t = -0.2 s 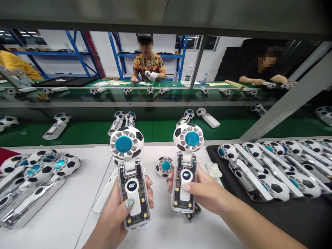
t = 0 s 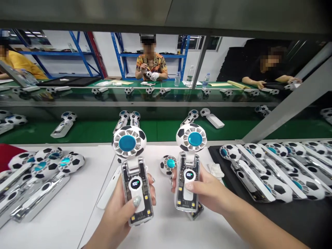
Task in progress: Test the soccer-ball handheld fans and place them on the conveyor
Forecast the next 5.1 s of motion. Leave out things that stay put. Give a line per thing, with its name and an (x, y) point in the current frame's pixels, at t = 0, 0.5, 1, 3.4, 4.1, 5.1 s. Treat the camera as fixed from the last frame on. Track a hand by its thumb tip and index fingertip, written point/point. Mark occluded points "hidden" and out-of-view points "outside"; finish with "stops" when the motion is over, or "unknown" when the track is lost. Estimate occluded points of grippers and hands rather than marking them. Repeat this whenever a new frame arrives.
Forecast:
soccer-ball handheld fan: (135, 176) (137, 177) (137, 179) (151, 109) stops
soccer-ball handheld fan: (189, 168) (189, 171) (189, 172) (235, 110) stops
soccer-ball handheld fan: (121, 122) (121, 122) (121, 122) (161, 124) (150, 145) (150, 171)
soccer-ball handheld fan: (135, 120) (135, 120) (135, 120) (171, 124) (191, 148) (187, 162)
left hand: (141, 193)/(143, 173) (142, 196)/(145, 176) (142, 196)/(147, 177) (168, 121)/(166, 124) (158, 141)/(146, 134) (156, 178)/(151, 159)
right hand: (187, 186)/(180, 164) (187, 194)/(179, 168) (187, 194)/(177, 166) (165, 122)/(168, 123) (189, 134)/(185, 134) (181, 174)/(174, 156)

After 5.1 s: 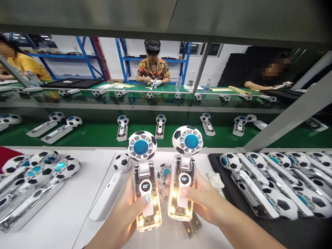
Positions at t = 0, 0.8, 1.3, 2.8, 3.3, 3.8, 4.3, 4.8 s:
soccer-ball handheld fan: (145, 181) (144, 185) (145, 184) hidden (133, 118) (141, 117) stops
soccer-ball handheld fan: (184, 174) (181, 183) (182, 181) hidden (171, 114) (176, 114) stops
soccer-ball handheld fan: (62, 130) (62, 130) (62, 130) (62, 130) (62, 130) (80, 137) (122, 153) (134, 191)
soccer-ball handheld fan: (122, 128) (122, 128) (122, 128) (122, 128) (122, 128) (160, 121) hidden (184, 164)
left hand: (151, 190)/(148, 167) (150, 200)/(149, 171) (152, 203)/(153, 175) unknown
right hand: (178, 188)/(171, 166) (178, 202)/(170, 170) (178, 204)/(170, 170) unknown

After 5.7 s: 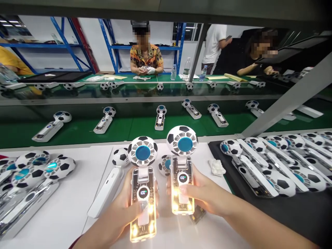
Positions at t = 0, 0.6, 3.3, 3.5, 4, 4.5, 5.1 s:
soccer-ball handheld fan: (161, 117) (161, 117) (161, 117) (161, 117) (147, 115) (151, 114) (182, 128)
soccer-ball handheld fan: (143, 188) (145, 189) (86, 102) (120, 109) (135, 103) stops
soccer-ball handheld fan: (182, 171) (183, 172) (191, 105) (174, 112) (172, 101) stops
soccer-ball handheld fan: (105, 120) (105, 120) (105, 120) (105, 120) (101, 120) (106, 125) (123, 146)
left hand: (148, 200)/(145, 166) (147, 199)/(145, 168) (121, 111)/(116, 107) (124, 112)/(118, 105) (110, 128)/(105, 132) unknown
right hand: (179, 190)/(173, 174) (178, 189)/(172, 168) (185, 103)/(197, 90) (171, 110)/(179, 97) (149, 119)/(150, 119) (153, 116)/(155, 116) (189, 122)/(182, 123)

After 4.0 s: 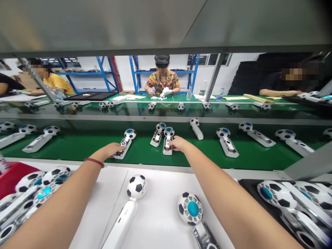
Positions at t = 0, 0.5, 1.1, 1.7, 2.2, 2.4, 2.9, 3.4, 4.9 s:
soccer-ball handheld fan: (168, 140) (173, 140) (226, 184) (235, 192) (240, 198) (239, 199) (241, 203) (241, 202) (253, 209)
soccer-ball handheld fan: (124, 144) (132, 157) (166, 215) (171, 223) (177, 228) (178, 229) (178, 226) (176, 221) (179, 237)
right hand: (167, 141)/(167, 140) (171, 137)/(173, 138) (222, 160)/(209, 155) (222, 191)/(218, 184) (228, 204)/(221, 193) (229, 207)/(220, 195) (232, 213)/(220, 201) (234, 215)/(222, 200) (245, 245)/(222, 209)

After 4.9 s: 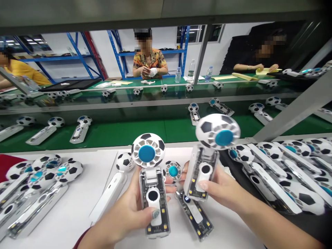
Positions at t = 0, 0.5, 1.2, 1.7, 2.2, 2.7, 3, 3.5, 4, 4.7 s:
soccer-ball handheld fan: (207, 158) (194, 138) (178, 115) (231, 106) stops
soccer-ball handheld fan: (152, 185) (139, 159) (120, 121) (195, 112) stops
soccer-ball handheld fan: (81, 129) (81, 129) (81, 129) (101, 129) (117, 136) (150, 174) (151, 184) stops
soccer-ball handheld fan: (188, 201) (188, 201) (188, 201) (177, 182) (190, 197) (193, 171) (183, 176) (179, 181) (177, 183) (176, 183)

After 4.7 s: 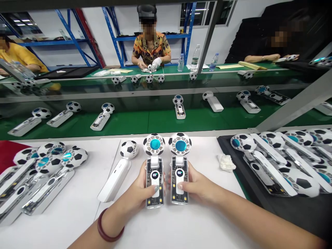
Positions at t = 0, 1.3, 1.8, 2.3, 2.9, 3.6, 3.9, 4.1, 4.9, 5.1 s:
soccer-ball handheld fan: (155, 171) (118, 195) (129, 129) (134, 102) (152, 95) stops
soccer-ball handheld fan: (179, 168) hidden hidden (226, 95) (193, 90) stops
soccer-ball handheld fan: (117, 172) (117, 172) (117, 172) (117, 172) (119, 167) (179, 147) (182, 146) (181, 141) (172, 152) (172, 152)
soccer-ball handheld fan: (102, 117) (102, 117) (102, 117) (102, 117) (102, 117) (136, 131) (143, 144) (145, 148) (149, 155) (149, 155)
left hand: (161, 184)/(157, 163) (119, 211)/(139, 165) unknown

